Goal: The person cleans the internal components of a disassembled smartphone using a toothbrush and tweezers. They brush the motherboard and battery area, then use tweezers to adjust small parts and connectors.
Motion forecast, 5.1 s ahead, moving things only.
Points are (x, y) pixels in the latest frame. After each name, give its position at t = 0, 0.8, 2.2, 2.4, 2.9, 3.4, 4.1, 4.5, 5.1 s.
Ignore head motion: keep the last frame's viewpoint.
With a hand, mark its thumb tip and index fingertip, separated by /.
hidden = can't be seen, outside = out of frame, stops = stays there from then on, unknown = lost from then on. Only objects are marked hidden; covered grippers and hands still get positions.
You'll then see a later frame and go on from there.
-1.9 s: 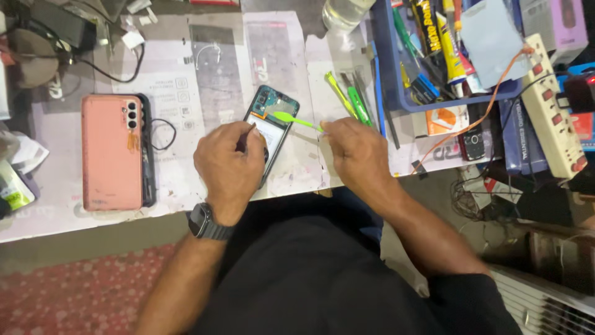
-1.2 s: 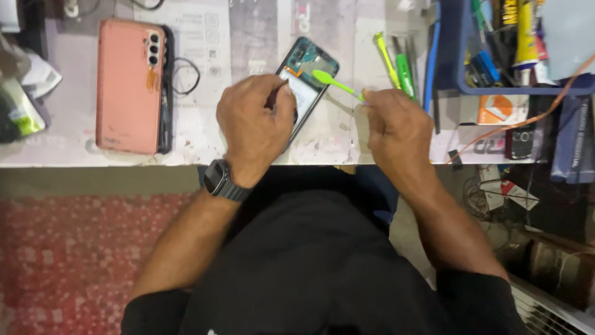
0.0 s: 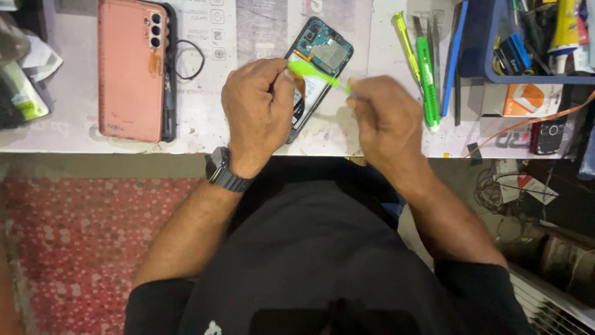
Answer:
green and purple toothbrush: (346, 89) (357, 58) (360, 83) (359, 82) (360, 76) (363, 70) (402, 80) (415, 86) (422, 67)
opened smartphone with exposed motherboard: (308, 79) (314, 48) (318, 72) (317, 72) (322, 66) (329, 58) (341, 66) (348, 74) (349, 64)
left hand: (285, 72)/(294, 70) (291, 37)/(298, 35) (294, 62)/(302, 60) (292, 63)/(299, 58) (300, 58)/(308, 56) (307, 47)/(312, 46) (323, 59)/(326, 55) (334, 70)/(334, 67) (338, 60)/(333, 36)
right hand: (352, 97)/(354, 82) (362, 68)/(364, 49) (362, 93)/(365, 76) (362, 93)/(367, 76) (367, 87)/(369, 71) (378, 78)/(379, 60) (412, 90)/(413, 76) (414, 96)/(417, 81) (427, 77)/(432, 59)

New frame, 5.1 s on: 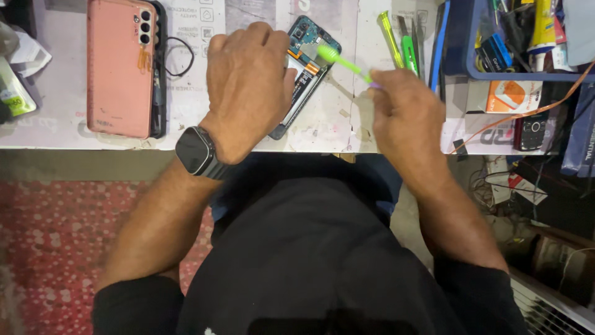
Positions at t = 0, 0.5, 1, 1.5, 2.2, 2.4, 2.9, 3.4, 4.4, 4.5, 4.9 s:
green and purple toothbrush: (369, 80) (379, 50) (329, 13) (438, 52) (437, 72) (427, 96) (376, 107) (380, 100) (430, 90) (433, 70) (347, 59)
opened smartphone with exposed motherboard: (299, 77) (290, 66) (280, 63) (271, 63) (276, 64) (279, 62) (286, 63) (290, 64) (290, 69) stops
green utility knife: (411, 65) (411, 65) (411, 65) (411, 65) (413, 68) (379, 71) (333, 93) (333, 89) (405, 61) (409, 68) (409, 68)
left hand: (289, 73)/(282, 51) (291, 43)/(279, 30) (263, 51)/(265, 32) (260, 47)/(259, 31) (267, 41)/(260, 26) (271, 41)/(266, 26) (273, 38)/(272, 23) (289, 45)/(287, 26) (282, 45)/(282, 41) (282, 43)/(280, 42) (282, 43)/(284, 38)
right hand: (375, 89)/(376, 73) (378, 59)/(385, 46) (331, 28)/(328, 19) (417, 61)/(428, 48) (413, 84)/(431, 77) (387, 100)/(393, 89) (348, 110)/(343, 111) (349, 105)/(341, 102) (409, 79)/(430, 58) (407, 89)/(429, 61) (360, 79)/(355, 51)

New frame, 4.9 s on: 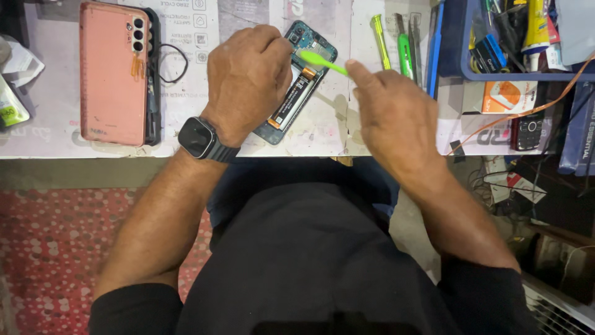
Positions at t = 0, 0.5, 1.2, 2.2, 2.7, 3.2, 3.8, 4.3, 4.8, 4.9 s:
green and purple toothbrush: (346, 73) (344, 66) (342, 68) (344, 69) (439, 15) outside outside outside (396, 66) (385, 62)
opened smartphone with exposed motherboard: (293, 83) (293, 84) (291, 86) (287, 87) (282, 92) stops
left hand: (284, 58)/(285, 53) (285, 58)/(284, 56) (283, 59)/(281, 60) (281, 61)/(279, 61) (296, 42)/(300, 15) outside outside unknown
right hand: (359, 91)/(353, 65) (357, 85)/(342, 62) (355, 85)/(340, 67) (350, 89)/(341, 70) (428, 32)/outside (502, 0)/outside outside outside (386, 75)/(402, 32) (376, 75)/(390, 31)

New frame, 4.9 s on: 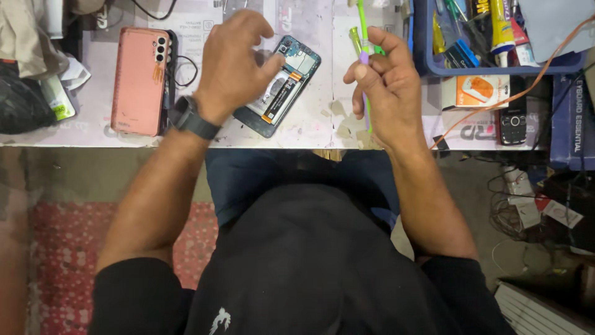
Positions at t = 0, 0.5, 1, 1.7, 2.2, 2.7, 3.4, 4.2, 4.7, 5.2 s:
green and purple toothbrush: (363, 54) (317, 45) (308, 101) (324, 82) (339, 68) (330, 61) (309, 55) (312, 51) (317, 44) (316, 48)
opened smartphone with exposed motherboard: (278, 87) (276, 83) (257, 89) (255, 87) (255, 87) (261, 91) stops
left hand: (286, 51)/(274, 29) (281, 71)/(270, 59) (266, 80)/(273, 70) (273, 84)/(270, 74) (272, 79)/(271, 74) (270, 76)/(268, 73) (267, 75)/(269, 71) (269, 73)/(270, 69) stops
right hand: (355, 65)/(366, 28) (307, 61)/(312, 12) (302, 116)/(307, 73) (319, 98)/(323, 65) (350, 71)/(344, 64) (354, 53)/(340, 55) (325, 44)/(314, 46) (322, 38)/(313, 42) (327, 34)/(316, 40) (332, 32)/(318, 39)

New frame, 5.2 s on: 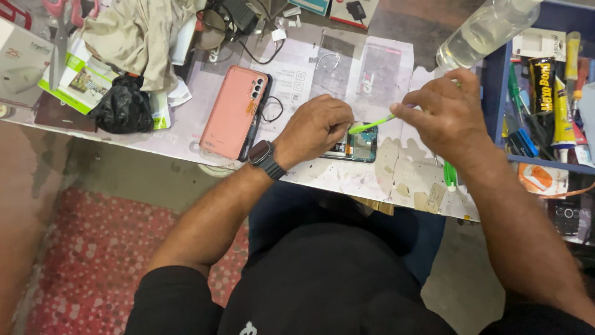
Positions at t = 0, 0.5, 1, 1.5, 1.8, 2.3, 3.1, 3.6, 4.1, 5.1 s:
right hand: (410, 106)/(398, 110) (407, 104)/(398, 111) (405, 112)/(395, 112) (404, 115)/(394, 113) (406, 115)/(395, 112) (409, 115)/(399, 114) (412, 113)/(406, 115) (413, 115)/(408, 116) (419, 118)/(407, 116) (420, 114)/(413, 114)

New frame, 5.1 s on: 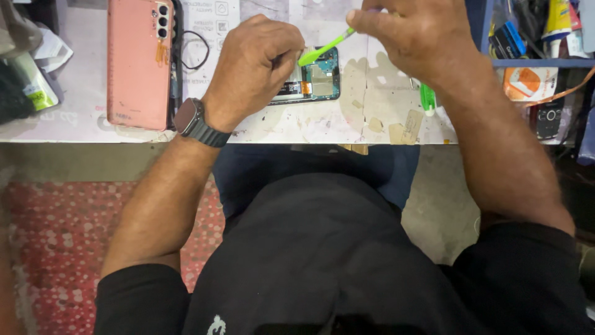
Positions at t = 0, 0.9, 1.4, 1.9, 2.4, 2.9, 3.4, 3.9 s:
green and purple toothbrush: (351, 30) (360, 37) (363, 34) (361, 40) (357, 47) (368, 33) (362, 32) (361, 23)
right hand: (377, 15)/(367, 16) (391, 29)/(372, 29) (384, 35)/(370, 33) (386, 34)/(371, 33) (384, 34)/(372, 31) (384, 37)/(372, 34) (395, 25)/(374, 23) (383, 18)/(374, 12)

